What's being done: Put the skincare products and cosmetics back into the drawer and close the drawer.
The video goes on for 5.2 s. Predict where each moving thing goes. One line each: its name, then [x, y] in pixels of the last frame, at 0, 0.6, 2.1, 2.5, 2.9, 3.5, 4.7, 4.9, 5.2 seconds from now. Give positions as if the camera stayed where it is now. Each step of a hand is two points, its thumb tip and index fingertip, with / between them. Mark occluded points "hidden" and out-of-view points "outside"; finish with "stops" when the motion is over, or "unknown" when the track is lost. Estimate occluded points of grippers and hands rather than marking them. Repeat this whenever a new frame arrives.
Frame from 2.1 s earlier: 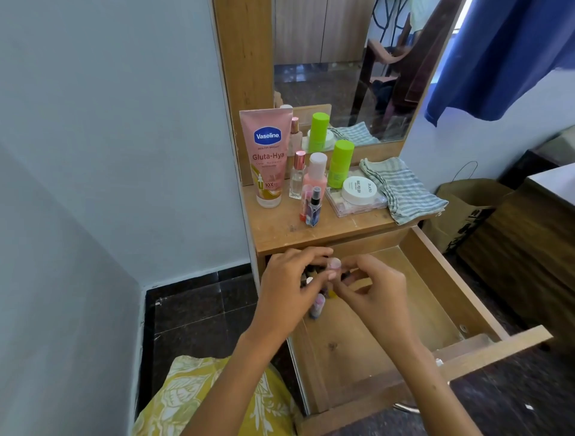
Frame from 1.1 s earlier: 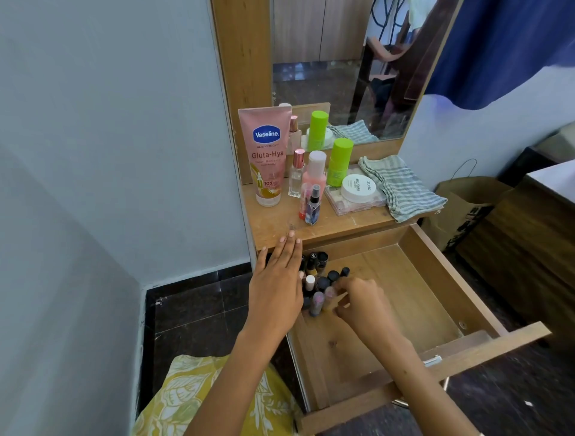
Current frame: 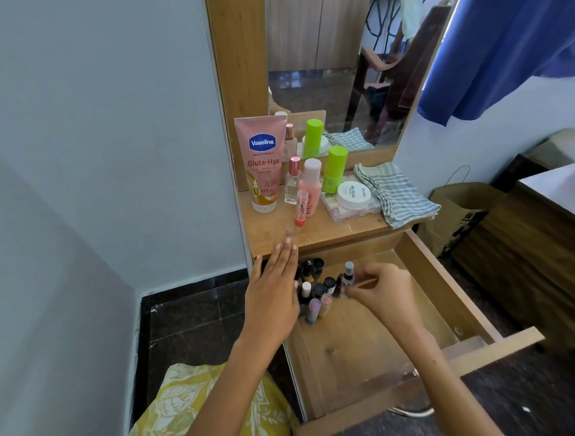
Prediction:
black and blue lip balm tube: [348, 278] [336, 301] stops
red and pink lip balm tube: [301, 208] [301, 208] [354, 291] [350, 300] stops
pink bottle with white cap: [311, 188] [311, 188] [311, 188] [311, 188] [311, 188] [311, 188] [280, 202] stops
left hand: [295, 272]/[293, 233] [296, 272]/[293, 233] [297, 275]/[293, 236] [297, 276]/[293, 235] [297, 276]/[293, 235] [295, 274]/[292, 233] [289, 275]/[283, 235] [285, 297]/[281, 252] [288, 273]/[282, 234]
right hand: [343, 290]/[349, 285] [337, 319]/[339, 305] [357, 291]/[355, 288] [350, 301]/[347, 295] [347, 302]/[342, 293] [338, 253]/[334, 240] [291, 206]/[305, 205] [311, 196]/[322, 185] [307, 189]/[319, 176]

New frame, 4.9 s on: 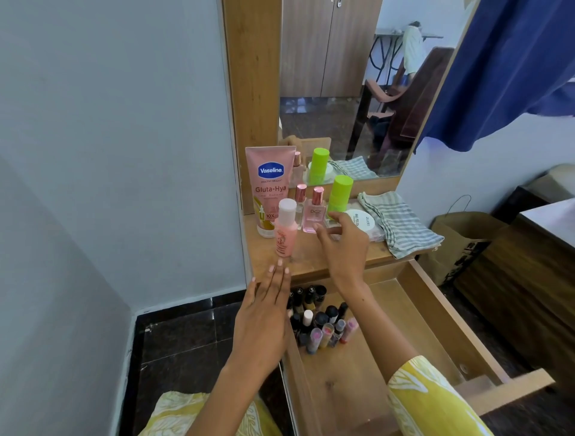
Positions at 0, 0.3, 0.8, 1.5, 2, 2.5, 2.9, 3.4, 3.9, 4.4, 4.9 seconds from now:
pink glass perfume bottle: [314, 211] [314, 211] [334, 280] [314, 366] [305, 352] [306, 352] [307, 353] [314, 371] [312, 362] stops
left hand: [286, 324]/[284, 277] [291, 300]/[287, 260] [289, 303]/[286, 260] [290, 301]/[285, 259] [290, 301]/[285, 259] [298, 303]/[287, 260] [290, 337]/[298, 318] [313, 356]/[311, 346] [301, 333]/[301, 315] [282, 302]/[282, 266] [282, 303]/[282, 266]
right hand: [317, 222]/[328, 211] [312, 215]/[325, 203] [336, 290]/[344, 277] [311, 377]/[322, 371] [317, 379]/[314, 373] [319, 373]/[311, 349] [316, 371]/[309, 366] [318, 395]/[324, 381] [333, 379]/[326, 373] [324, 332]/[306, 319] [320, 333]/[306, 333]

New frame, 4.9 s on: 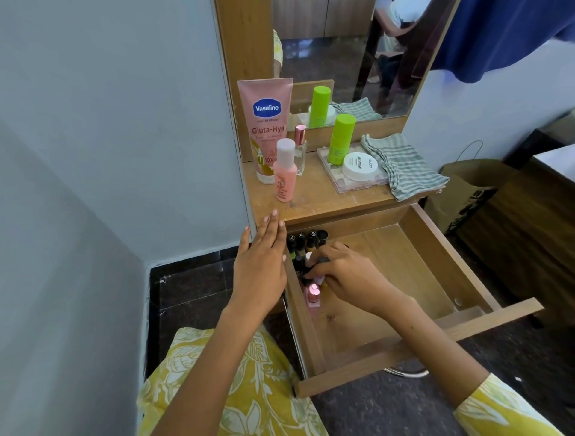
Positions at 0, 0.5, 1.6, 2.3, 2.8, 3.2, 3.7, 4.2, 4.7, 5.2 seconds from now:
clear glass perfume bottle: [299, 150] [299, 150] [309, 170] [334, 294] [330, 300] [327, 295] stops
lime green bottle: [341, 139] [341, 139] [341, 139] [341, 139] [341, 139] [341, 139] [341, 139] [341, 138] [331, 180] [358, 297]
left hand: [283, 245]/[282, 210] [285, 242]/[283, 209] [290, 239]/[286, 203] [295, 240]/[286, 203] [294, 242]/[286, 204] [294, 243]/[286, 204] [310, 245]/[303, 204] [308, 244]/[303, 204] [306, 247]/[303, 205] [304, 248]/[302, 205]
right hand: [320, 272]/[307, 273] [338, 255]/[322, 256] [303, 186]/[315, 175] [333, 307]/[344, 302] [330, 310]/[334, 300] [319, 308]/[328, 302] [351, 233]/[353, 228] [332, 152]/[356, 117] [322, 184]/[343, 164] [352, 308]/[358, 281]

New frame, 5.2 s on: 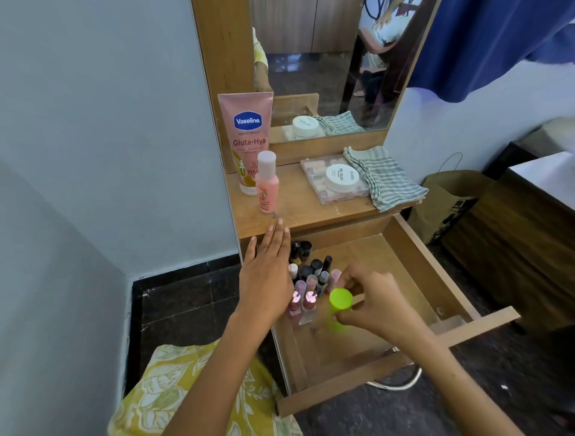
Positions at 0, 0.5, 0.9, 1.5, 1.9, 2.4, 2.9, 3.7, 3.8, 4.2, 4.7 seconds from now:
pink bottle with white cap: [267, 183] [267, 183] [267, 183] [268, 180] [332, 216] [351, 279] stops
lime green bottle: [340, 309] [325, 304] stops
round white jar: [341, 178] [341, 178] [341, 178] [341, 178] [341, 178] [341, 178] [341, 178] [287, 196] stops
clear plastic compartment box: [334, 179] [334, 179] [334, 179] [334, 179] [334, 179] [334, 179] [334, 179] [334, 179] [334, 179] [332, 196] [341, 204]
right hand: [335, 320]/[340, 293] [325, 315]/[332, 290] [345, 277]/[335, 269] [263, 192]/[278, 181] [326, 221]/[338, 211] [348, 279]/[355, 274] [353, 249]/[358, 254] [293, 205]/[296, 195] [311, 197]/[316, 180] [339, 229]/[336, 204] [361, 214]/[357, 201]

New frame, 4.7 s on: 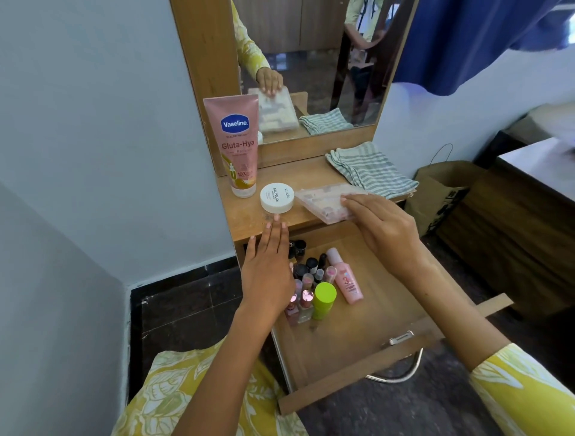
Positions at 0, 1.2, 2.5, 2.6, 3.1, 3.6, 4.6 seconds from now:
round white jar: [277, 198] [277, 198] [387, 285] [391, 295] [396, 302] stops
clear plastic compartment box: [331, 202] [366, 256] [366, 263] stops
pink Vaseline lotion tube: [235, 146] [235, 146] [235, 146] [235, 146] [235, 146] [235, 143] [333, 185]
left hand: [289, 255]/[280, 212] [290, 254]/[279, 213] [286, 255]/[279, 213] [287, 256]/[279, 213] [288, 258]/[280, 213] [257, 162]/[250, 122] [316, 153]/[314, 151]
right hand: [351, 211]/[347, 199] [383, 276]/[368, 263] [375, 292]/[389, 278] [379, 301]/[390, 284] [379, 276]/[377, 271] [272, 204]/[268, 189] [309, 221]/[345, 183]

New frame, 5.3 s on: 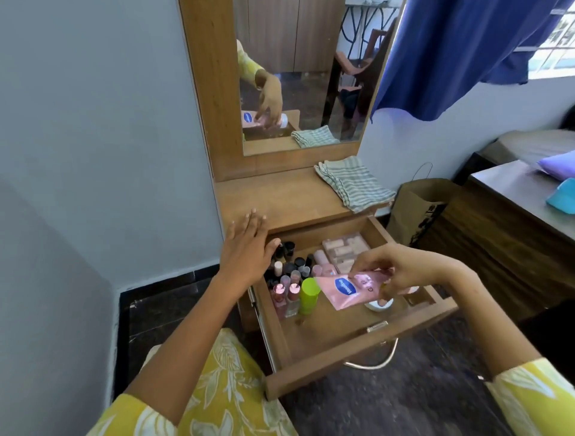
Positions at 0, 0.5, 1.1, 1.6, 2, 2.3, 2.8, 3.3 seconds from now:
pink Vaseline lotion tube: [364, 288] [356, 301] [324, 325] [316, 322] [313, 316] stops
wooden drawer with metal handle: [332, 294] [332, 294] [332, 294] [332, 294] [332, 294] [332, 294] [330, 280] [326, 277]
left hand: [277, 235]/[265, 211] [281, 241]/[269, 211] [281, 243]/[267, 209] [281, 243]/[267, 209] [281, 243]/[267, 210] [281, 243]/[266, 211] [303, 261]/[287, 225] [315, 360]/[308, 318]
right hand: [381, 300]/[352, 279] [378, 312]/[346, 296] [342, 320]/[323, 320] [334, 326]/[319, 320] [330, 298]/[331, 299] [332, 290]/[332, 291] [354, 284]/[350, 269] [335, 343]/[340, 311]

